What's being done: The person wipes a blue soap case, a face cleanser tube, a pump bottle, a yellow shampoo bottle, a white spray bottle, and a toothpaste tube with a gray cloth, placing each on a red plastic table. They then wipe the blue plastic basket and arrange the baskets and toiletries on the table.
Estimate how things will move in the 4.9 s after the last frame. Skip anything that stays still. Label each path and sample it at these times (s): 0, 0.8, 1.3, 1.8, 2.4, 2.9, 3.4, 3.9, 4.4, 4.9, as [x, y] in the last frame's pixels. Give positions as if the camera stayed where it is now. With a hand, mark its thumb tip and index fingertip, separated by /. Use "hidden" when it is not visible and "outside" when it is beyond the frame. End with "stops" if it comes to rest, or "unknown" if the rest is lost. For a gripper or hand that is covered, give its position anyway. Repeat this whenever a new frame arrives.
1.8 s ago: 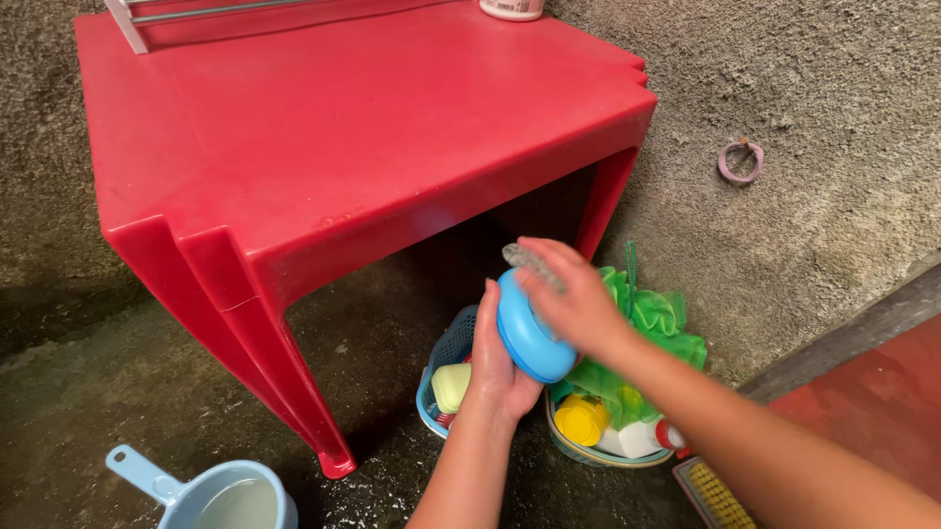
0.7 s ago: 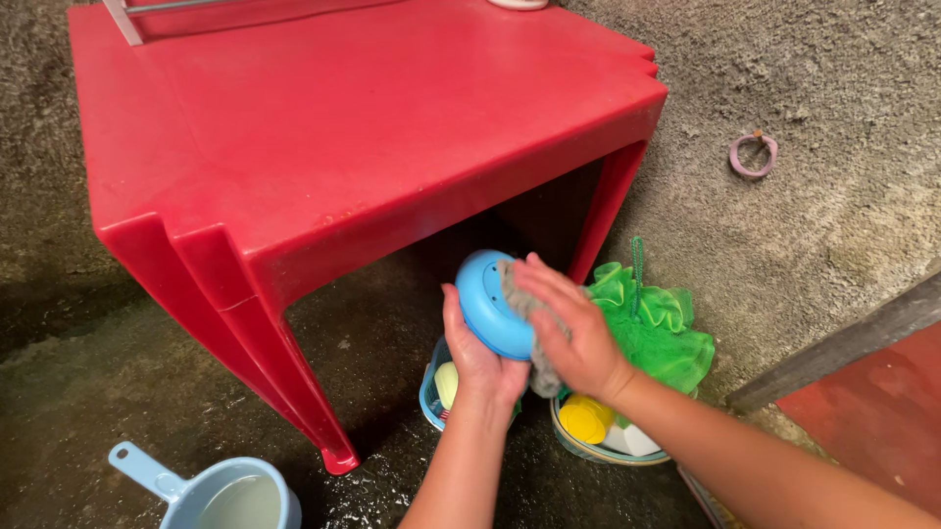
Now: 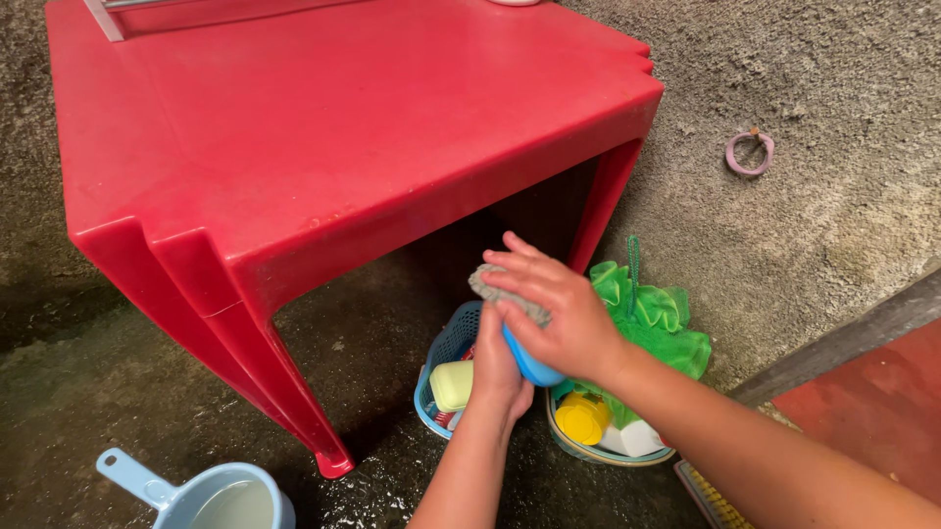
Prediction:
blue oval soap case: [529, 347] [504, 313] [491, 307] [520, 321] [549, 266] [523, 297] [504, 274] [536, 312] [495, 293] [545, 321]
gray cloth: [509, 294] [516, 293] [562, 301] [566, 324] [589, 280] [563, 298] [503, 308] [547, 277] [517, 316] [541, 276]
left hand: [491, 295]/[524, 280] [458, 284]/[502, 266] [427, 291]/[487, 264] [451, 308]/[508, 287] [500, 304]/[488, 274] [482, 283]/[533, 271] [482, 285]/[524, 263] [478, 293]/[530, 273] [448, 298]/[501, 267] [494, 288]/[539, 275]
right hand: [506, 307]/[490, 280] [518, 307]/[500, 273] [584, 258]/[571, 237] [525, 311]/[523, 260] [545, 261]/[567, 213] [552, 253]/[542, 242] [502, 340]/[484, 312] [555, 243]/[532, 236] [508, 348]/[507, 305] [535, 264]/[524, 238]

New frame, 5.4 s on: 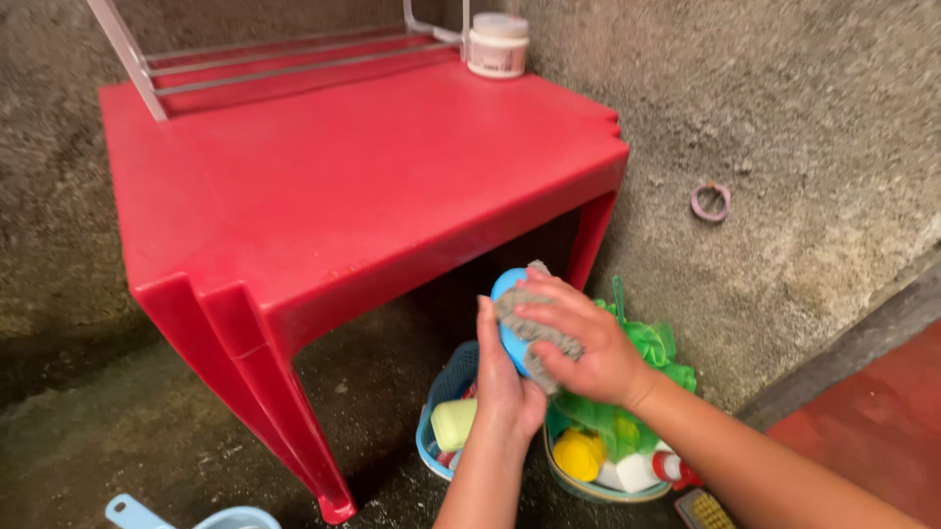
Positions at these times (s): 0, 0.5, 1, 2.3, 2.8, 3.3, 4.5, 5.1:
blue oval soap case: [516, 319] [548, 136] [542, 75] [455, 45] [451, 33] [434, 52] stops
gray cloth: [535, 326] [641, 232] [639, 218] [644, 223] [634, 222] [624, 224] [564, 323] [510, 328]
pale yellow soap case: [454, 423] [454, 423] [454, 423] [454, 423] [454, 423] [454, 423] [477, 410] [494, 403]
left hand: [480, 305]/[529, 288] [496, 93]/[519, 97] [521, 32]/[486, 42] [443, 58]/[453, 42] [451, 61]/[454, 33] [616, 116]/[612, 100] [461, 439]/[465, 385] [485, 316]/[510, 299]
right hand: [536, 348]/[521, 310] [653, 173]/[655, 148] [660, 166]/[660, 148] [657, 183]/[655, 163] [648, 183]/[647, 165] [655, 178]/[643, 161] [570, 262]/[561, 253] [511, 351]/[497, 307]

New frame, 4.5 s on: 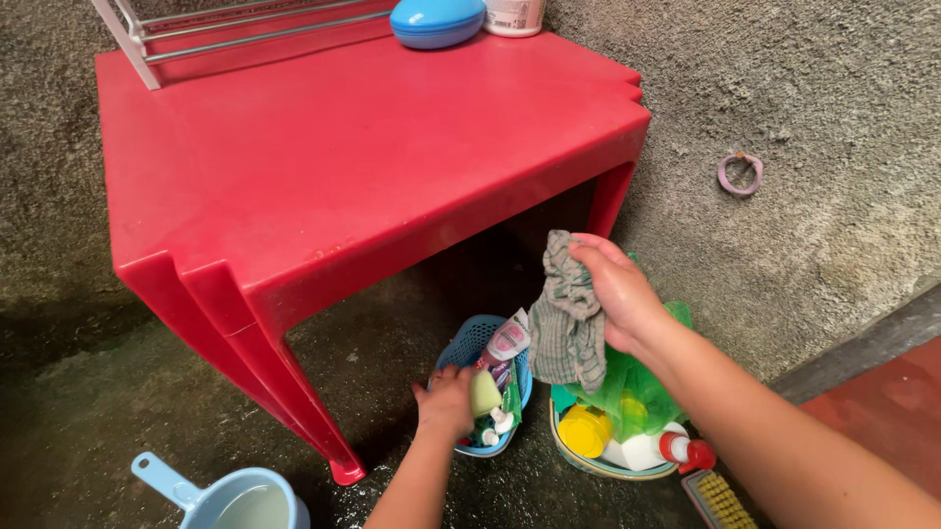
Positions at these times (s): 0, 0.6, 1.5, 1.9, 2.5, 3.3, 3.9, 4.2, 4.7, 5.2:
gray cloth: [568, 312] [507, 318] [499, 330] [512, 314] [515, 309] [552, 287] [540, 276] [544, 265] [562, 277] [557, 258]
pale yellow soap case: [482, 392] [497, 389] [531, 380] [500, 334] [519, 349] [531, 320] [506, 282] [522, 312] [523, 285] [515, 304]
left hand: [464, 421]/[469, 368] [485, 303]/[513, 286] [473, 299]/[517, 286] [461, 303]/[507, 281] [474, 303]/[513, 285] [504, 282]/[517, 290] [493, 290]/[508, 292] [474, 280]/[485, 270] [491, 272]/[479, 278] [485, 312]/[493, 307]
right hand: [575, 249]/[566, 240] [507, 342]/[494, 296] [499, 322]/[485, 294] [530, 316]/[520, 282] [519, 285]/[505, 271] [553, 262]/[543, 250] [528, 271]/[535, 230] [545, 263]/[531, 247] [553, 260]/[556, 230] [544, 272]/[560, 247]

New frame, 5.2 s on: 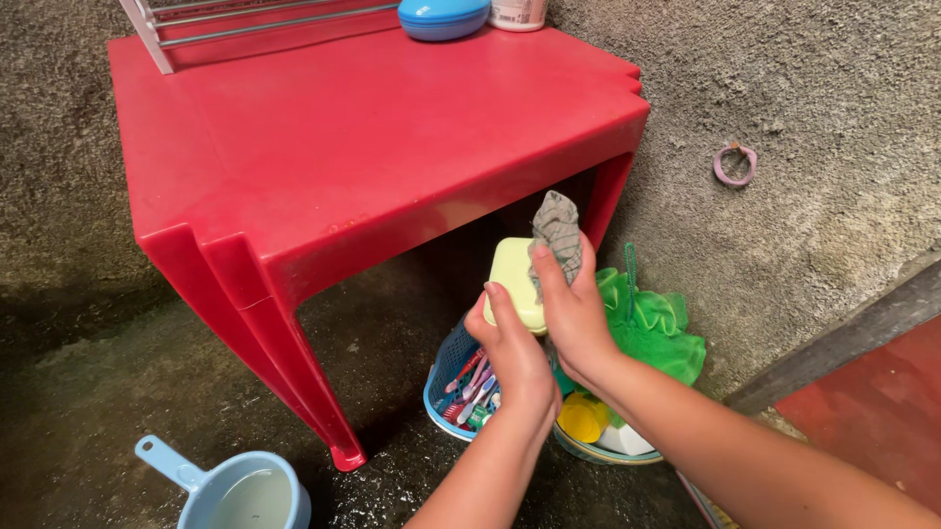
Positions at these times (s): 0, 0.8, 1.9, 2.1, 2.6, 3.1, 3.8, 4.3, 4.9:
gray cloth: [557, 240] [538, 253] [530, 258] [541, 265] [571, 252] [625, 229] [595, 217] [547, 325] [560, 334]
pale yellow soap case: [516, 285] [496, 294] [545, 315] [555, 320] [573, 308] [567, 161] [455, 100] [447, 99] [447, 99]
left hand: [487, 291]/[494, 289] [448, 278]/[463, 278] [484, 256]/[518, 243] [522, 275]/[545, 267] [515, 267]/[542, 274] [526, 148]/[509, 137] [410, 37]/[380, 70] [521, 298]/[519, 294] [480, 340]/[465, 325]
right hand: [545, 252]/[559, 231] [528, 262]/[529, 245] [525, 293]/[520, 261] [550, 235]/[541, 235] [591, 213]/[563, 230] [659, 160]/[622, 172] [632, 147]/[591, 159] [519, 299]/[525, 283] [539, 325]/[533, 316]

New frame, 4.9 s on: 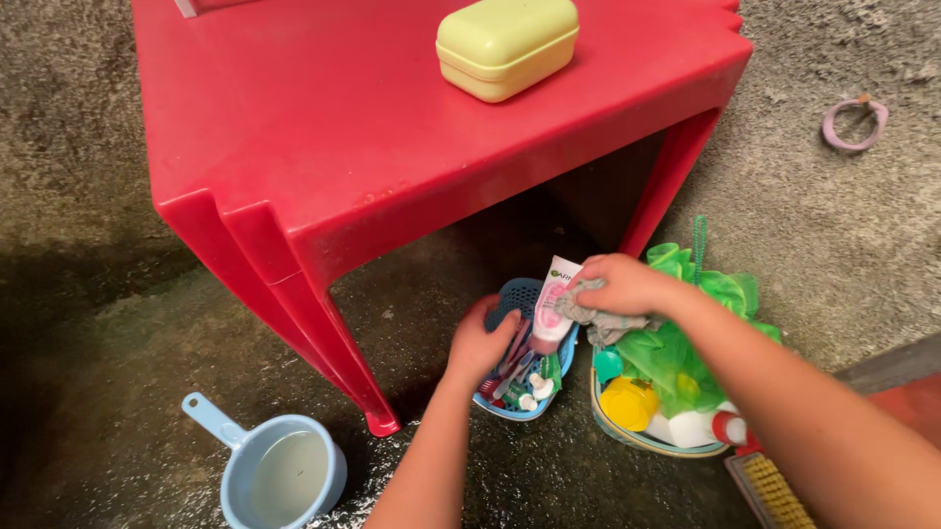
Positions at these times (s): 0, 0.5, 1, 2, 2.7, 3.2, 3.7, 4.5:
gray cloth: [603, 312] [573, 283] [588, 229] [597, 279] [645, 231] [676, 251] [610, 249] [601, 295]
pink and white face cleanser tube: [554, 304] [551, 290] [597, 306] [550, 244] [629, 294] [559, 33] [443, 36] [409, 50]
left hand: [515, 314]/[500, 297] [528, 257]/[566, 261] [578, 263]/[613, 262] [533, 246]/[562, 241] [642, 297]/[651, 264] [552, 111]/[546, 25] [445, 118]/[409, 22] [603, 285]/[598, 249]
right hand: [580, 301]/[573, 290] [570, 266]/[563, 250] [584, 228]/[588, 209] [595, 267]/[604, 250] [647, 203]/[652, 180] [688, 183]/[682, 172] [609, 249]/[606, 213] [672, 235]/[675, 220]

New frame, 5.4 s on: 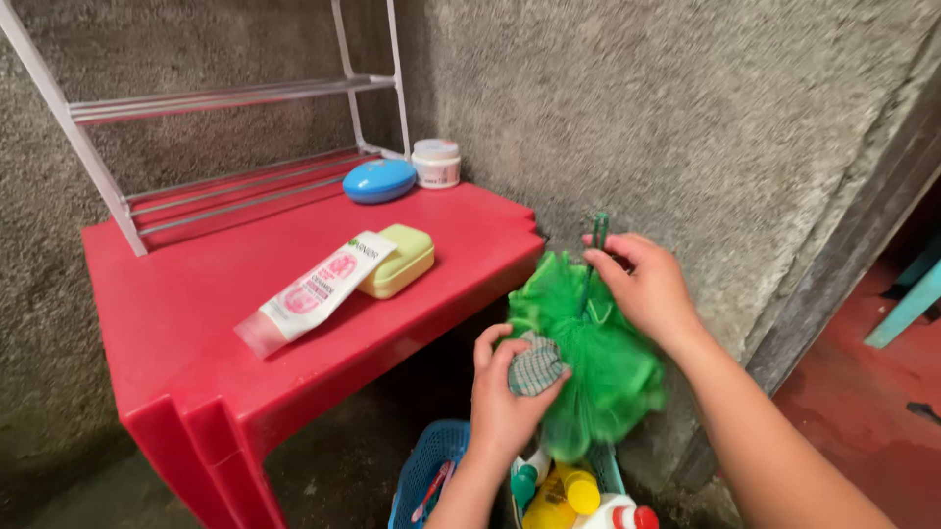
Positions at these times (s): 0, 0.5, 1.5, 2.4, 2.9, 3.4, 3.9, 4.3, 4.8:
gray cloth: [535, 366] [608, 249] [631, 41] [538, 202] [531, 400] [569, 489] [596, 427] [579, 417] [556, 440]
green mesh bath sponge: [588, 353] [633, 214] [642, 91] [623, 218] stops
left hand: [563, 378]/[528, 352] [621, 277]/[600, 229] [643, 57]/[624, 5] [559, 207]/[531, 174] [502, 365]/[526, 358] [532, 507]/[518, 478] [534, 472]/[519, 452] [491, 400]/[482, 398] [493, 402]/[486, 407]
right hand: [587, 263]/[587, 248] [648, 57]/[653, 51] outside [568, 116]/[565, 87] [532, 409]/[502, 360] [563, 507]/[569, 467] [586, 419]/[587, 389] [578, 394]/[575, 369] [529, 399]/[519, 423]

